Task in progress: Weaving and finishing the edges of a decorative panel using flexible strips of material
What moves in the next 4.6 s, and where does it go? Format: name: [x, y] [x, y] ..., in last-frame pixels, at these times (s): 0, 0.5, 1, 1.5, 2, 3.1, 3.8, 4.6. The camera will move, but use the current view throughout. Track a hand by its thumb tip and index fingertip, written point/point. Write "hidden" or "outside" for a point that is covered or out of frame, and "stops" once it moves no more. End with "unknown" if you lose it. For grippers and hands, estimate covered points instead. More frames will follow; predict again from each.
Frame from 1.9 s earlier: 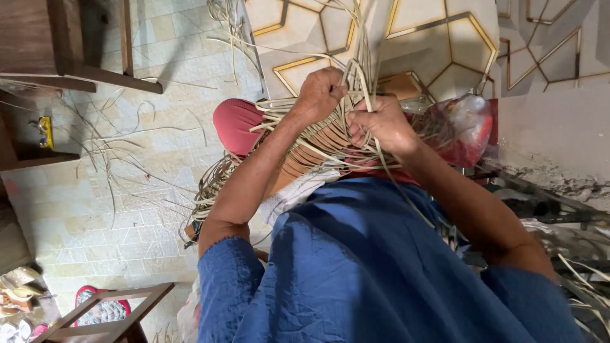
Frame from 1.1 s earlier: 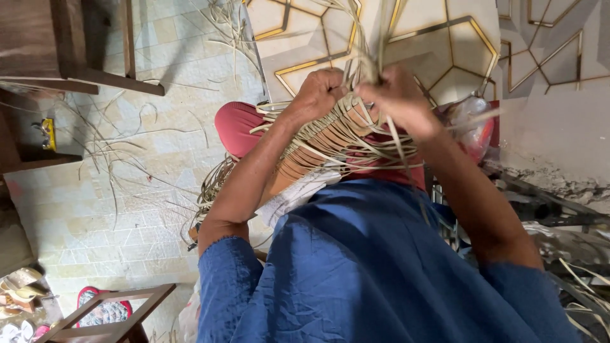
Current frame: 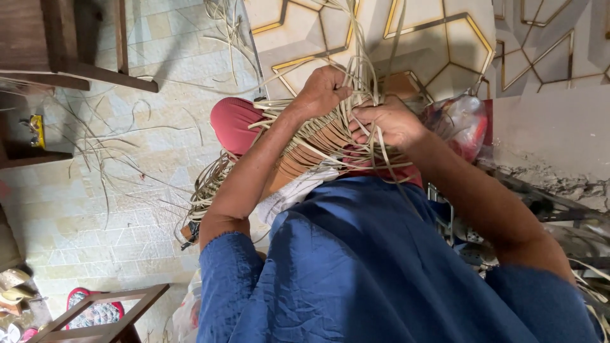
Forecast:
woven strip panel on a wooden board: [301, 152] [302, 152] [301, 155] [301, 153] [302, 153] [304, 156] [313, 160] [310, 161]
left hand: [348, 93]/[334, 94] [350, 93]/[336, 92] [348, 97]/[349, 95] [350, 94]/[344, 94] [353, 91]/[351, 85] [354, 103]/[348, 102] [357, 107]/[355, 103] [353, 102]/[350, 96]
right hand: [352, 112]/[355, 115] [363, 93]/[366, 94] [367, 75]/[369, 78] [361, 97]/[370, 101] [376, 104]/[381, 104] [408, 89]/[412, 83] [394, 59]/[397, 69] [397, 74]/[394, 63]

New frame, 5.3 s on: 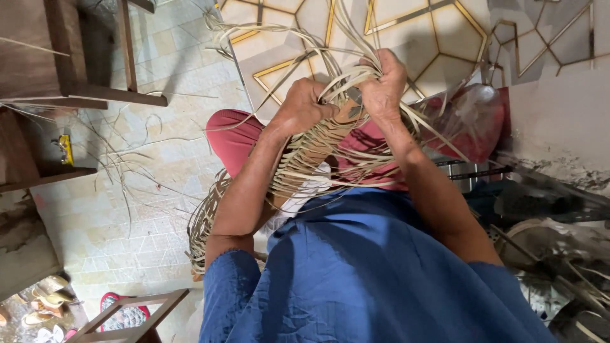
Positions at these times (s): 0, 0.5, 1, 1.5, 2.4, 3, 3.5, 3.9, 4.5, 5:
woven strip panel on a wooden board: [295, 170] [295, 167] [292, 164] [290, 166] [293, 163] [289, 156] [284, 153] [286, 151] [289, 147] [290, 152]
left hand: [330, 114]/[328, 113] [337, 111]/[342, 101] [341, 111]/[341, 106] [350, 106]/[353, 103] [345, 108]/[344, 92] [328, 86]/[334, 79] [321, 72]/[319, 67] [321, 74]/[319, 74] [326, 78]/[318, 70] [332, 83]/[339, 65]
right hand: [360, 77]/[363, 60] [348, 89]/[350, 84] [356, 92]/[366, 97] [347, 122]/[356, 122] [354, 76]/[366, 76] [327, 94]/[352, 42] [389, 82]/[392, 14] [605, 77]/outside [452, 129]/[457, 132] [329, 145]/[345, 128]

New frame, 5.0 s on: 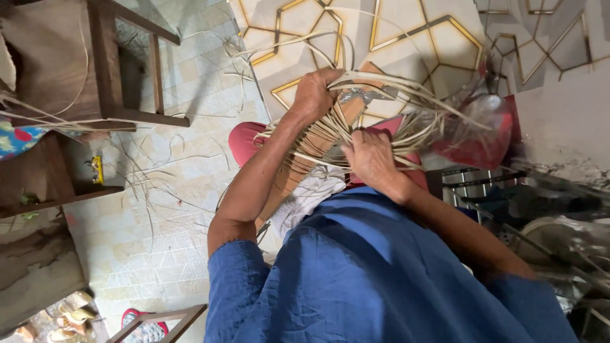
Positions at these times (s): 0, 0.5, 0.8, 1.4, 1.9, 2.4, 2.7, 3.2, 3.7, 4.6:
woven strip panel on a wooden board: [303, 158] [303, 156] [303, 156] [303, 161] [313, 165] [317, 166] [310, 168] [321, 166] [327, 173] [330, 163]
left hand: [342, 91]/[349, 75] outside [299, 73]/[280, 72] [335, 110]/[327, 100] [345, 120]/[339, 118] [353, 117]/[331, 115] [353, 110]/[326, 116] [363, 108]/[335, 120] [364, 114]/[334, 124] [362, 93]/[352, 90]
right hand: [341, 151]/[355, 134] [347, 146]/[356, 144] [345, 144]/[356, 140] [366, 70]/[387, 77] [374, 90]/[372, 84] [369, 82]/[367, 80] [380, 68]/[375, 70] [392, 54]/[387, 64] [394, 58]/[390, 72] [363, 113]/[374, 79]

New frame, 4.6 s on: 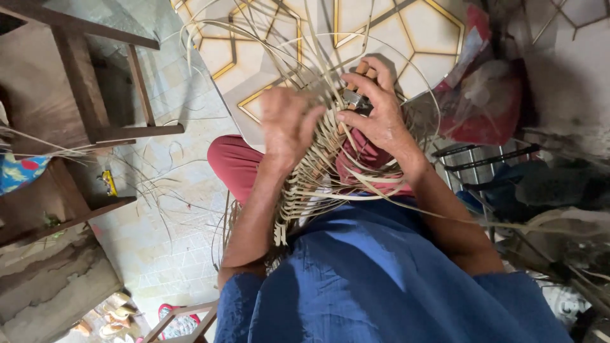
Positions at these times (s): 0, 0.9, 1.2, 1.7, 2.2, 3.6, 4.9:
left hand: [325, 103]/[315, 101] [345, 95]/[337, 91] [340, 75]/[332, 78] [349, 60]/[342, 66] [341, 62]/[339, 65] [316, 112]/[319, 107] [322, 119]/[327, 112]
right hand: [336, 118]/[341, 80] [336, 123]/[344, 95] [337, 123]/[343, 95] [344, 121]/[345, 100] [345, 118]/[346, 104] [344, 112]/[339, 101] [338, 116]/[337, 103]

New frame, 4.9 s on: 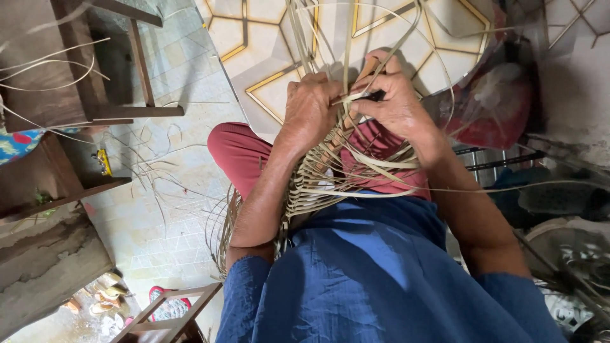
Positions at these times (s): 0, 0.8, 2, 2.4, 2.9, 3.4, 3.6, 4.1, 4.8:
left hand: [334, 111]/[339, 105] [328, 103]/[334, 100] [327, 100]/[333, 105] [329, 95]/[331, 103] [345, 124]/[345, 114] [337, 113]/[342, 99] [346, 108]/[342, 98] [338, 116]/[346, 102] [338, 119]/[347, 99]
right hand: [351, 109]/[351, 95] [352, 108]/[351, 93] [349, 103]/[351, 92] [349, 103]/[352, 92] [353, 101]/[353, 93] [353, 102]/[354, 94] [352, 102]/[355, 96] [352, 102]/[355, 94] [359, 100]/[355, 91]

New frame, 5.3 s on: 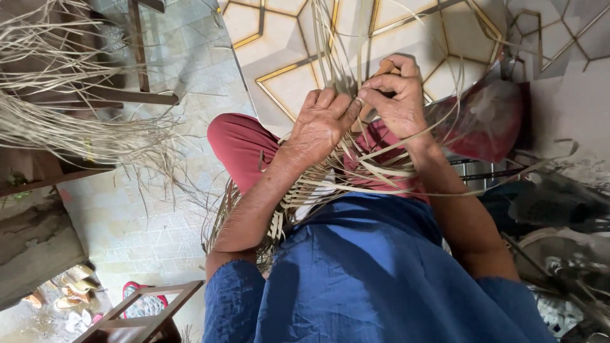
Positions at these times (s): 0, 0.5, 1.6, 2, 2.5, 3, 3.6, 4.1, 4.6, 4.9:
left hand: [349, 121]/[359, 100] [346, 118]/[358, 101] [183, 96]/[122, 81] [337, 104]/[316, 136] [351, 113]/[344, 121] [339, 111]/[340, 113] [350, 106]/[322, 83] [351, 110]/[345, 106] [352, 109]/[348, 108] [354, 104]/[344, 107]

